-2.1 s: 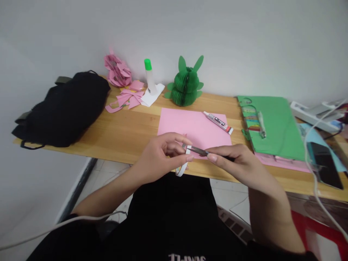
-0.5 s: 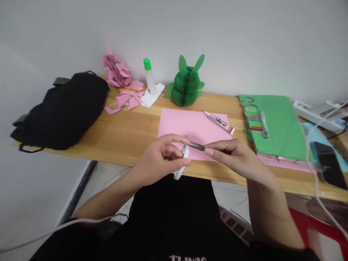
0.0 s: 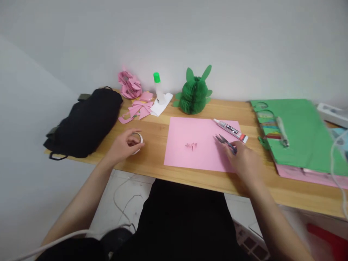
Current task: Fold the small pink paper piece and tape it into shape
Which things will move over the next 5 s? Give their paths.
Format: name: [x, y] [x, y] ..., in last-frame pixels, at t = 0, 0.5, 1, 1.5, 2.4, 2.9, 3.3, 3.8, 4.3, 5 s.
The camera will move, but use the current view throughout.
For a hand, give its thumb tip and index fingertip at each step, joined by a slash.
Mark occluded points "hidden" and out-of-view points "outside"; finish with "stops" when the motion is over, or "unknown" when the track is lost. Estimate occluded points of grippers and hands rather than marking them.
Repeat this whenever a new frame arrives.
small folded pink paper piece: [191, 146] [191, 146] [191, 146] [191, 146] [191, 146] [197, 143] [223, 119] [248, 96] [250, 89] [236, 81]
left hand: [146, 146]/[142, 133] [141, 136]/[144, 130] [185, 149]/[195, 147] [190, 152]/[198, 150] [184, 148]/[188, 146] [193, 143]/[193, 146] [211, 119]/[214, 119] [236, 97]/[239, 103] [236, 86]/[238, 93] [228, 82]/[234, 82]
right hand: [223, 145]/[229, 147] [222, 144]/[230, 140] [197, 148]/[195, 147] [199, 151]/[198, 152] [201, 150]/[201, 153] [208, 152]/[210, 142] [242, 117]/[248, 98] [247, 101]/[266, 67] [277, 95]/[294, 76] [237, 98]/[234, 89]

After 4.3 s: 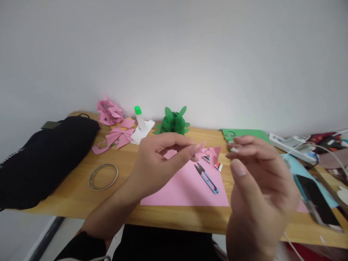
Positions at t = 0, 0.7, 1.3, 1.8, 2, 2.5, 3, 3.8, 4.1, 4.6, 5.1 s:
small folded pink paper piece: [209, 153] [201, 145] [199, 145] [200, 145] [200, 144] [200, 144] [206, 148] [211, 160] [212, 160] [207, 156] [206, 152]
left hand: [199, 147]/[201, 154] [192, 143]/[196, 147] [193, 144]/[196, 149] [193, 145]/[195, 150] [193, 144]/[197, 149] [190, 147]/[200, 147] [194, 150]/[195, 143] [199, 159]/[204, 151] [201, 160]/[204, 152] [202, 168]/[212, 157] [196, 152]/[207, 156]
right hand: [229, 160]/[235, 151] [201, 156]/[197, 152] [201, 153]/[196, 150] [201, 150]/[198, 149] [200, 149]/[198, 149] [200, 148]/[198, 147] [209, 160]/[222, 133] [206, 157]/[213, 133] [205, 158]/[215, 132] [200, 160]/[203, 129] [196, 155]/[201, 128]

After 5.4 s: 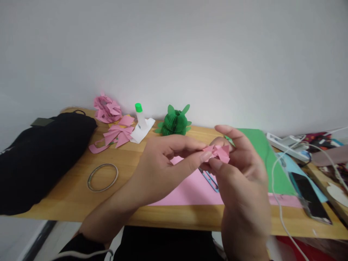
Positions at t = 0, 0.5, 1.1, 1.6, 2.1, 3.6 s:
small folded pink paper piece: [216, 153] [214, 147] [215, 147] [214, 146] [212, 147] [212, 148]
left hand: [211, 155]/[228, 157] [206, 154]/[214, 151] [203, 154]/[215, 148] [205, 154]/[216, 148] [202, 153]/[223, 146] [199, 153]/[230, 154]
right hand: [209, 157]/[218, 129] [218, 159]/[224, 150] [212, 158]/[213, 151] [212, 160]/[212, 151] [214, 158]/[212, 153] [214, 157]/[213, 157]

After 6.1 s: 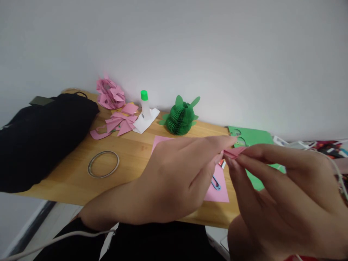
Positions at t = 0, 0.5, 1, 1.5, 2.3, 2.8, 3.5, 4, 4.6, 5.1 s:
small folded pink paper piece: [233, 152] [235, 155] [232, 151] [234, 153] [234, 153] [230, 150] [193, 104] [61, 134] [66, 139] [198, 160]
left hand: [216, 154]/[239, 145] [214, 151]/[237, 146] [214, 150]/[230, 153] [217, 154]/[238, 141] [216, 156]/[228, 138] [214, 151]/[227, 138] [179, 111]/[183, 89] [56, 135]/[41, 124] [65, 145]/[55, 132] [186, 155]/[185, 146]

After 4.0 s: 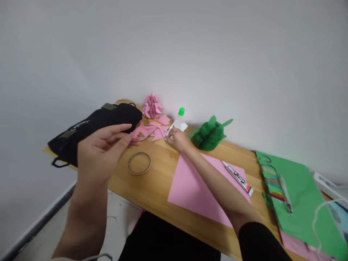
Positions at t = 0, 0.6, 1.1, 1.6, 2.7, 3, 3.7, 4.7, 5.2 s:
small folded pink paper piece: [139, 133] [143, 137] [249, 167] [295, 177] [290, 186] [289, 186] [307, 187] [298, 179] [200, 188]
left hand: [136, 134]/[131, 125] [142, 141]/[138, 131] [248, 165]/[248, 159] [286, 166]/[305, 162] [306, 189]/[318, 175] [296, 185]/[317, 171] [322, 182]/[340, 182] [298, 178]/[298, 197] [146, 173]/[145, 175]
right hand: [163, 139]/[165, 135] [165, 138]/[167, 135] [293, 172]/[251, 186] [308, 177]/[309, 208] [293, 180]/[302, 208] [301, 185]/[294, 193] [314, 185]/[309, 204] [312, 179]/[313, 185] [197, 184]/[200, 195]

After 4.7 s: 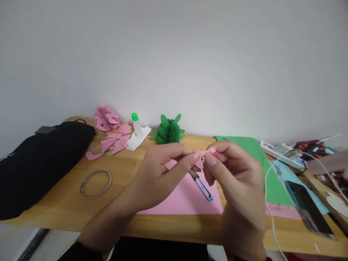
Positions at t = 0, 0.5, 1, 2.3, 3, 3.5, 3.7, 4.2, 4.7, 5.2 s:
white tape roll: [96, 184] [98, 183] [135, 203] [160, 234] [165, 232] [169, 233] [168, 232] [166, 235] [161, 242] hidden
blue-handled thread snips: [202, 186] [202, 186] [202, 186] [200, 189] [194, 212] [187, 209] [186, 209] [185, 209] [184, 207] [203, 190]
small folded pink paper piece: [208, 155] [170, 188] stops
left hand: [200, 155]/[203, 171] [102, 193]/[104, 196] [120, 231]/[120, 226] outside/[162, 209] [163, 260]/[172, 202] outside/[178, 205] outside/[177, 205] outside/[177, 203] [151, 260]/[165, 196] unknown
right hand: [207, 153]/[208, 158] [164, 185]/[169, 196] [163, 225]/[163, 203] [203, 196]/[202, 188] [197, 209]/[197, 227] [188, 205]/[196, 230] [188, 207]/[191, 227] [186, 207]/[193, 228] [185, 202]/[195, 223] [200, 189]/[205, 184]

